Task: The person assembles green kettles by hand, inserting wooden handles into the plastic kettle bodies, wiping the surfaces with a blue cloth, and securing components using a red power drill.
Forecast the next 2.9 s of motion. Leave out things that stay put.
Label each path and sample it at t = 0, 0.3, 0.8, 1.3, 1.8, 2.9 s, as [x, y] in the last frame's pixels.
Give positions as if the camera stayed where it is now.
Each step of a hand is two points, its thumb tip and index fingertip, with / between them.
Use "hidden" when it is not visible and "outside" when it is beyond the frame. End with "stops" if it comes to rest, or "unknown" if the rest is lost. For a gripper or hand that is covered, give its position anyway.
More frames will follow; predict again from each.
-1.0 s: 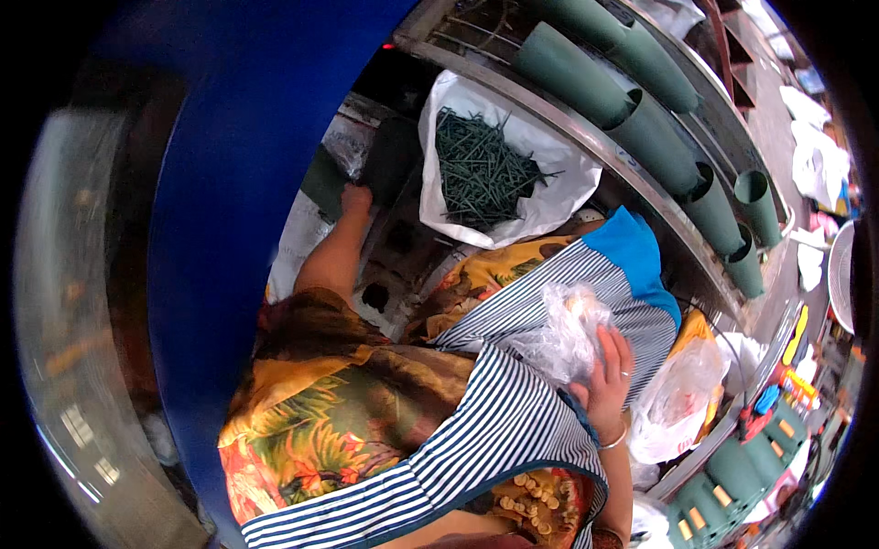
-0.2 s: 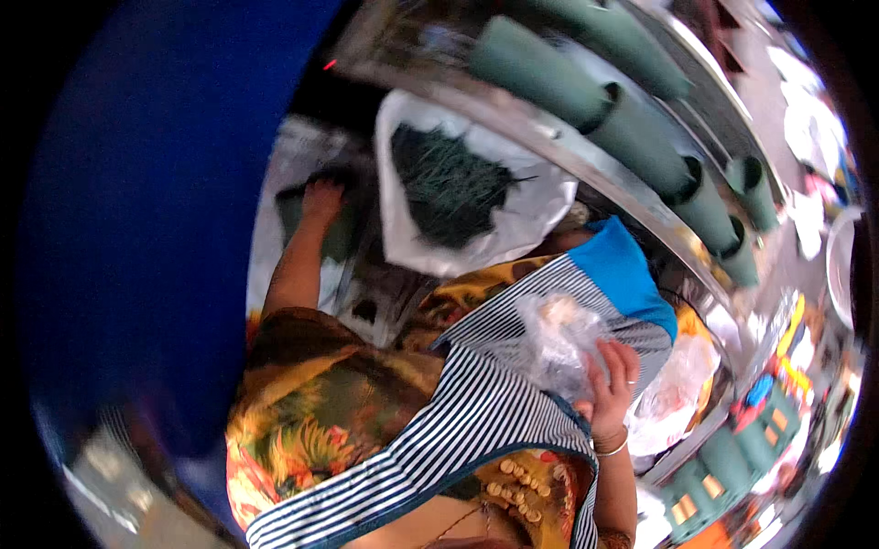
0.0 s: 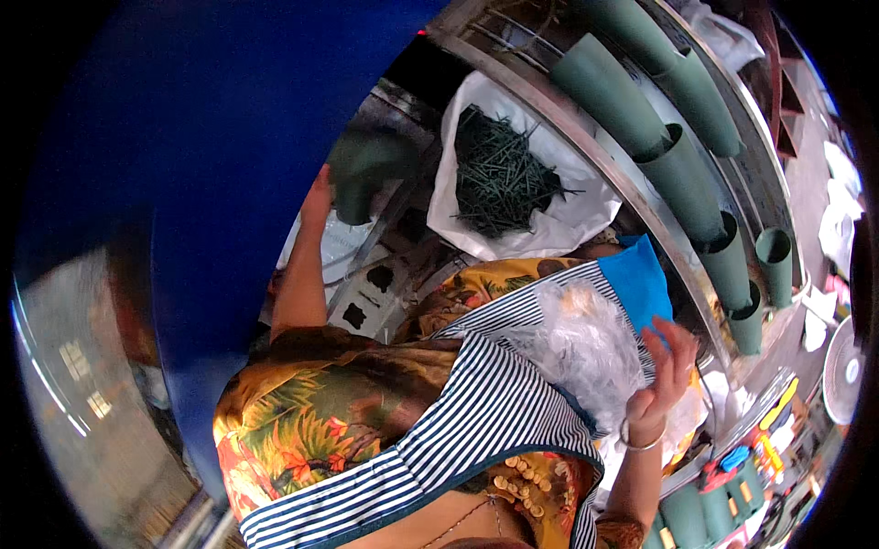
green plastic kettle body: [365, 167] [398, 149] [519, 209] [504, 122] [491, 120] [748, 202]
left hand: [325, 167]/[317, 159] [332, 147]/[349, 147] [479, 159]/[488, 173] [485, 86]/[495, 97] [469, 83]/[477, 98] [746, 176]/[740, 151]
right hand: [635, 388]/[645, 335] [529, 265]/[527, 208] [542, 268]/[554, 233] [529, 172]/[509, 128] [564, 209]/[582, 155] [672, 363]/[692, 362]

